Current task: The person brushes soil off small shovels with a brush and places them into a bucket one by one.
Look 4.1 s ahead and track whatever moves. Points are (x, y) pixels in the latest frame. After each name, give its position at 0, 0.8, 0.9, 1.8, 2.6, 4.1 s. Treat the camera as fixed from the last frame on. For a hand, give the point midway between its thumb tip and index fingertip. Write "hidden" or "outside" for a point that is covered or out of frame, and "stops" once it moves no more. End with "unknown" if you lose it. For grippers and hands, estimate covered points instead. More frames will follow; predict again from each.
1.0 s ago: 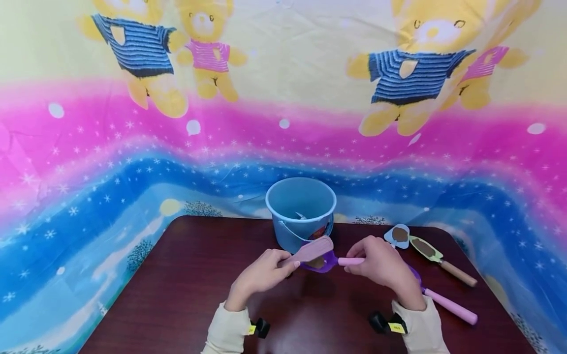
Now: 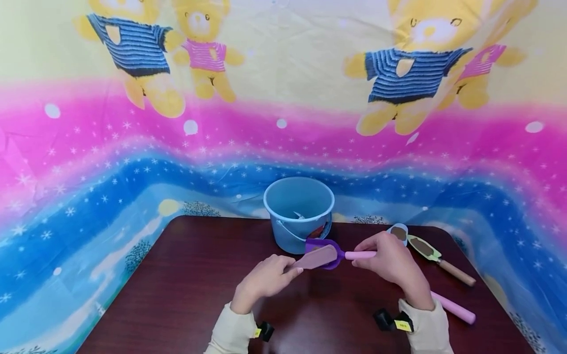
pink brush: (312, 260) (290, 252) (289, 251) (319, 251) (315, 253) (295, 242)
purple shovel with pink handle: (337, 255) (347, 250) (347, 251) (335, 254) (330, 254) (333, 249)
brown soil clump: hidden (313, 257) (304, 271) stops
left hand: (303, 276) (281, 269) (279, 268) (312, 273) (308, 274) (286, 264)
right hand: (356, 259) (366, 254) (366, 255) (348, 259) (344, 261) (351, 256)

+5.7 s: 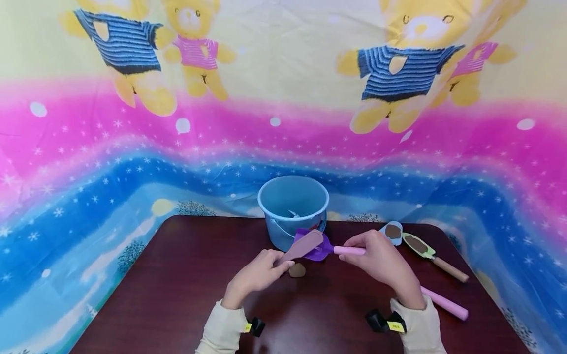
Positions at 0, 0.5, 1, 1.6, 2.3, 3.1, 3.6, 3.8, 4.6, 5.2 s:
pink brush: (300, 247) (289, 243) (291, 237) (305, 247) (282, 242) (268, 231) (271, 231) (280, 233) (301, 247) (282, 239)
left hand: (292, 272) (283, 266) (287, 263) (297, 271) (278, 264) (266, 254) (268, 255) (276, 258) (294, 269) (278, 261)
right hand: (343, 255) (349, 252) (351, 249) (348, 250) (354, 250) (350, 249) (342, 252) (340, 254) (346, 256) (350, 257)

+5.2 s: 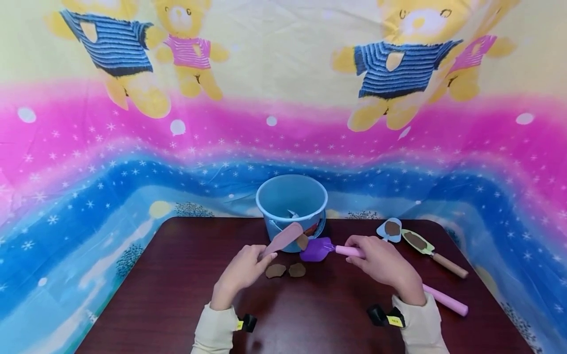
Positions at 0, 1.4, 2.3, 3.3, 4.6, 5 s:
pink brush: (281, 240) (288, 239) (304, 242) (288, 240) (301, 243) (295, 241)
brown soil clump: (302, 241) hidden (260, 257) (260, 257) (260, 257) hidden
left hand: (277, 262) (285, 263) (300, 268) (285, 264) (297, 269) (290, 268)

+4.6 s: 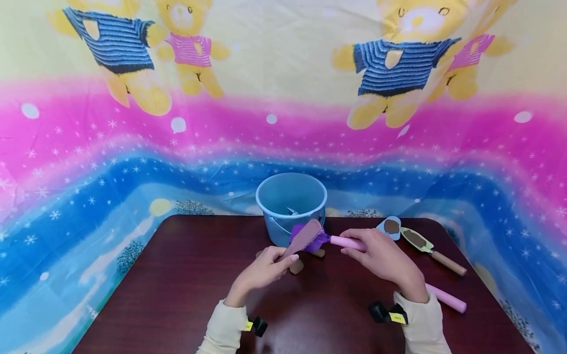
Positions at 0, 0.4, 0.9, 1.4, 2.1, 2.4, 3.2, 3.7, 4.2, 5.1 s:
pink brush: (300, 240) (294, 238) (285, 235) (279, 236) (283, 241) (284, 242) (284, 243) (285, 243) (286, 244) (291, 245)
purple shovel with pink handle: (323, 238) (327, 237) (332, 234) (340, 214) (317, 187) (307, 183) (292, 203) (291, 206) stops
left hand: (297, 265) (290, 264) (281, 259) (274, 260) (277, 264) (279, 264) (279, 265) (280, 264) (281, 265) (284, 267)
right hand: (343, 248) (347, 248) (354, 244) (360, 227) (332, 197) (319, 190) (303, 205) (301, 208) (302, 194) (399, 247)

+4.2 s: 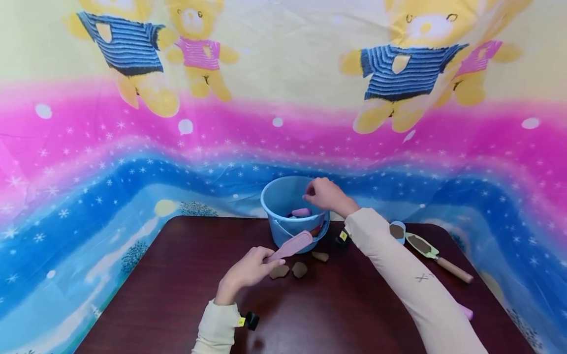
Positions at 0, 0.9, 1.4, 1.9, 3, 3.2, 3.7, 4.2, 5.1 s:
pink brush: (291, 247) (295, 248) (292, 246) (292, 247) (299, 247) (301, 245) (314, 252) (314, 256) (303, 252)
purple shovel with pink handle: (464, 312) (464, 312) (464, 312) hidden (365, 260) (350, 254) (340, 252) (344, 251) (345, 248)
brown soil clump: hidden (397, 268) (397, 268) hidden (333, 251) (323, 247) hidden hidden hidden
left hand: (285, 268) (288, 271) (287, 269) (287, 269) (293, 270) (296, 270) (304, 276) (304, 278) (295, 273)
right hand: (307, 197) (405, 252) (440, 301) unknown

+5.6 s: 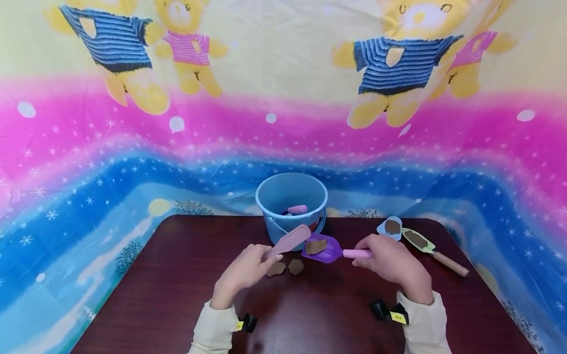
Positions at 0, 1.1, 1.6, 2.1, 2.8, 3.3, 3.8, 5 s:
pink brush: (288, 242) (297, 252) (290, 248) (297, 246) (301, 252) (287, 246) (304, 251) (289, 244)
brown soil clump: (315, 247) hidden (311, 246) (314, 248) (310, 246) (307, 245) hidden (309, 278)
left hand: (284, 264) (289, 274) (280, 270) (289, 269) (291, 273) (278, 267) (294, 272) (285, 266)

